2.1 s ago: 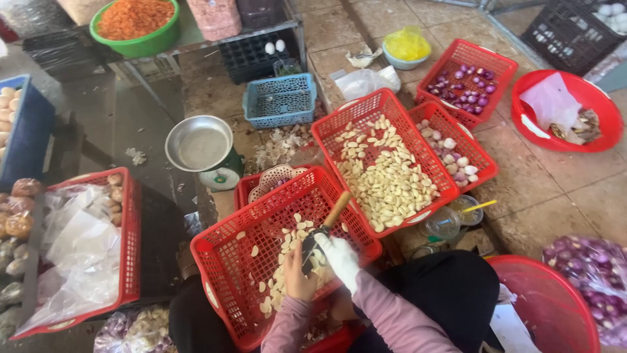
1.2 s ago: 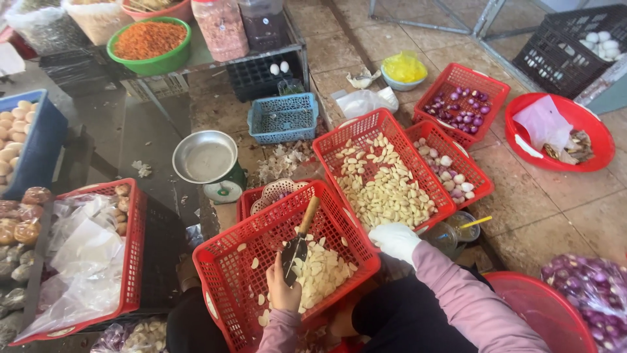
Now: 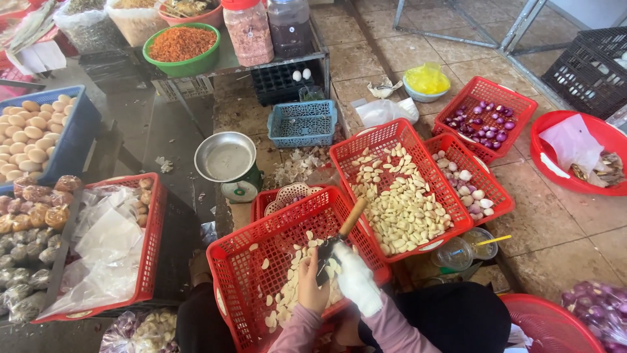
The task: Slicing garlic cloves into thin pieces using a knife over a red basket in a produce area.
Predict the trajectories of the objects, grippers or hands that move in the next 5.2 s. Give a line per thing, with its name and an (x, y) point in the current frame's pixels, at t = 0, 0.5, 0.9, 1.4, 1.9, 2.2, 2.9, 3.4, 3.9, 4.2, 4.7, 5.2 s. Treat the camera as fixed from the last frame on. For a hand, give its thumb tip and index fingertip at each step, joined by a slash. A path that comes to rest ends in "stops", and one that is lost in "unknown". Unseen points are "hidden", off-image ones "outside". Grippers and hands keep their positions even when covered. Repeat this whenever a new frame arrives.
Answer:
wooden-handled slicing knife: (336, 239) (333, 237) (334, 240) (332, 240) (308, 235) (308, 235) (348, 243) (333, 236) (333, 239) (334, 239) (331, 239) (310, 236)
peeled garlic clove: hidden hidden hidden hidden hidden hidden (342, 270) (328, 261) (328, 258) (329, 258) hidden hidden
left hand: (326, 276)/(317, 248) (322, 271)/(312, 242) (315, 277)/(314, 245) (313, 279)/(310, 246) (299, 277)/(287, 247) (299, 279)/(287, 248) (335, 287)/(327, 249) (318, 277)/(312, 245) (316, 279)/(312, 246) (316, 280)/(315, 246) (312, 278)/(310, 247) (303, 276)/(290, 248)
right hand: (342, 245)/(333, 249) (332, 243)/(324, 251) (335, 244)/(326, 239) (331, 246)/(327, 259) (386, 234)/(390, 237) (380, 235)/(386, 242) (357, 239)/(353, 227) (332, 241)/(327, 254) (333, 241)/(326, 249) (336, 242)/(330, 250) (330, 245)/(329, 263) (376, 229)/(382, 233)

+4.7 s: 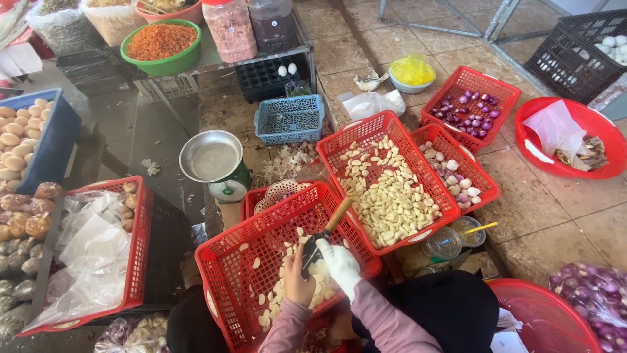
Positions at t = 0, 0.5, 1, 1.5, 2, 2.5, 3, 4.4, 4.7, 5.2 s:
wooden-handled slicing knife: (323, 235) (302, 233) (303, 233) (309, 234) (326, 232) (318, 232) (320, 232) (320, 233) (297, 227) (289, 231)
left hand: (305, 275)/(302, 244) (296, 273)/(282, 246) (296, 275)/(283, 245) (300, 278)/(286, 245) (319, 273)/(305, 243) (307, 269)/(298, 240) (307, 272)/(302, 241) (303, 271)/(298, 242) (288, 269)/(277, 239) (287, 275)/(271, 246)
right hand: (322, 241)/(322, 260) (368, 224)/(374, 228) (364, 221)/(365, 222) (365, 218)/(367, 218) (329, 238)/(321, 230) (317, 236)/(310, 252) (320, 235)/(313, 243) (320, 240)/(314, 251) (347, 212)/(351, 196) (389, 192)/(413, 183)

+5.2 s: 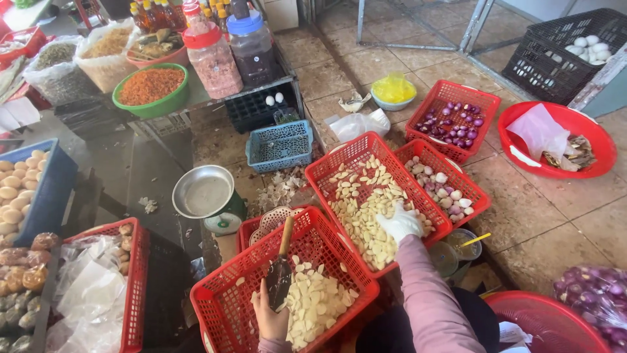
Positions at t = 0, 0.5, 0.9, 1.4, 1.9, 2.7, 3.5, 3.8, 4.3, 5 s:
wooden-handled slicing knife: (281, 262) (275, 257) (281, 259) (318, 254) (310, 252) (308, 251) (282, 256) (282, 256) (307, 249) (304, 251)
left hand: (283, 309)/(264, 279) (279, 306)/(257, 277) (284, 308)/(262, 279) (317, 301)/(300, 264) (299, 299)/(291, 265) (299, 298)/(288, 265) (283, 302)/(263, 273) (282, 301)/(263, 271) (302, 296)/(288, 261) (294, 298)/(285, 265)
right hand: (376, 212)/(400, 201) (386, 182)/(387, 171) (358, 205)/(354, 199) (313, 248)/(309, 247) (310, 256)/(299, 252) (308, 256)/(298, 257) (338, 209)/(332, 196) (335, 202)/(338, 209) (306, 264)/(299, 250) (303, 259)/(298, 267)

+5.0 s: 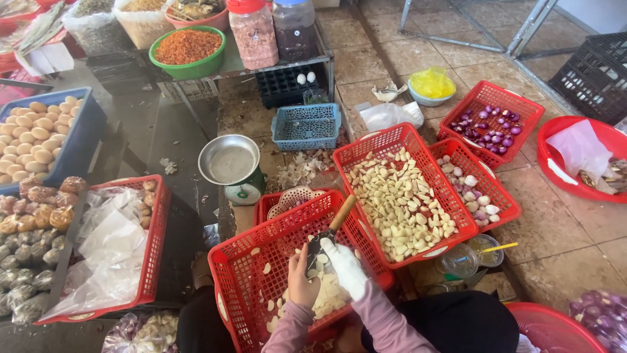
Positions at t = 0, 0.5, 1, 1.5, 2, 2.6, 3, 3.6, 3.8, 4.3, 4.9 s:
wooden-handled slicing knife: (327, 233) (329, 236) (301, 231) (323, 231) (299, 235) (312, 230) (335, 231) (337, 235) (333, 234) (332, 237) (328, 238)
handful of peeled garlic cloves: hidden hidden hidden hidden hidden (379, 208) (329, 265) (329, 267) (325, 264) stops
left hand: (311, 277)/(307, 243) (309, 280)/(307, 247) (293, 277)/(282, 245) (314, 277)/(302, 242) (297, 279)/(281, 249) (310, 279)/(295, 243) (328, 275)/(314, 241) (320, 280)/(315, 246) (315, 278)/(312, 244) (314, 281)/(310, 247) (311, 280)/(307, 247)
right hand: (328, 241)/(321, 248) (330, 245)/(323, 244) (380, 203)/(378, 197) (362, 216)/(356, 209) (408, 217)/(413, 214) (401, 225)/(388, 204) (342, 236)/(335, 233) (337, 245)/(331, 245) (334, 242)/(325, 259) (331, 241)/(318, 241) (327, 247)/(321, 246)

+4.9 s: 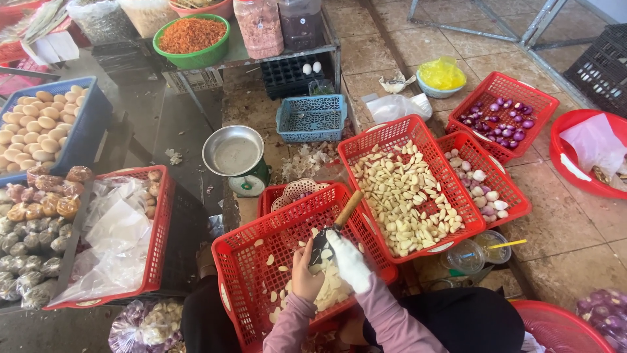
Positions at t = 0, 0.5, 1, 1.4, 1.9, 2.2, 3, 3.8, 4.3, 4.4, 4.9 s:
wooden-handled slicing knife: (333, 229) (333, 229) (333, 229) (335, 230) (337, 229) (338, 229) (305, 222) (331, 237) stops
handful of peeled garlic cloves: (327, 254) (328, 254) (326, 255) (328, 255) (330, 262) (330, 261) hidden (322, 270) (325, 257) stops
left hand: (316, 271)/(312, 239) (315, 271)/(312, 238) (315, 272)/(312, 240) (317, 272)/(314, 239) (316, 271)/(316, 237) (317, 271)/(315, 238) (295, 260)/(287, 232) (312, 278)/(308, 245) (314, 275)/(312, 243) stops
right hand: (332, 239)/(326, 238) (333, 231)/(325, 241) (332, 234)/(327, 249) (333, 232)/(326, 246) (337, 231)/(326, 236) (336, 233)/(327, 233) (328, 258)/(328, 257) (329, 238)/(317, 241) (330, 239)/(322, 251) stops

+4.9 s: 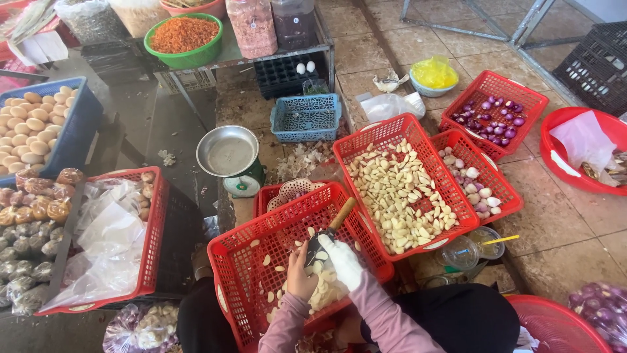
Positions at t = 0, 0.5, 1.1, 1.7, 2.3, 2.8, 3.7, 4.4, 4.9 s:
wooden-handled slicing knife: (328, 232) (310, 228) (306, 226) (313, 220) (331, 226) (325, 230) (309, 224) (341, 232) (341, 227)
left hand: (310, 272)/(307, 241) (294, 271)/(290, 237) (293, 270)/(285, 239) (299, 268)/(291, 234) (318, 273)/(308, 236) (309, 273)/(305, 238) (295, 267)/(290, 235) (324, 273)/(315, 237) (315, 271)/(316, 237)
right hand: (326, 237)/(317, 246) (320, 250)/(324, 244) (394, 207)/(402, 203) (388, 203)/(381, 191) (350, 219)/(344, 211) (325, 234)/(318, 244) (334, 231)/(344, 222) (343, 223)/(339, 215) (332, 231)/(325, 215)

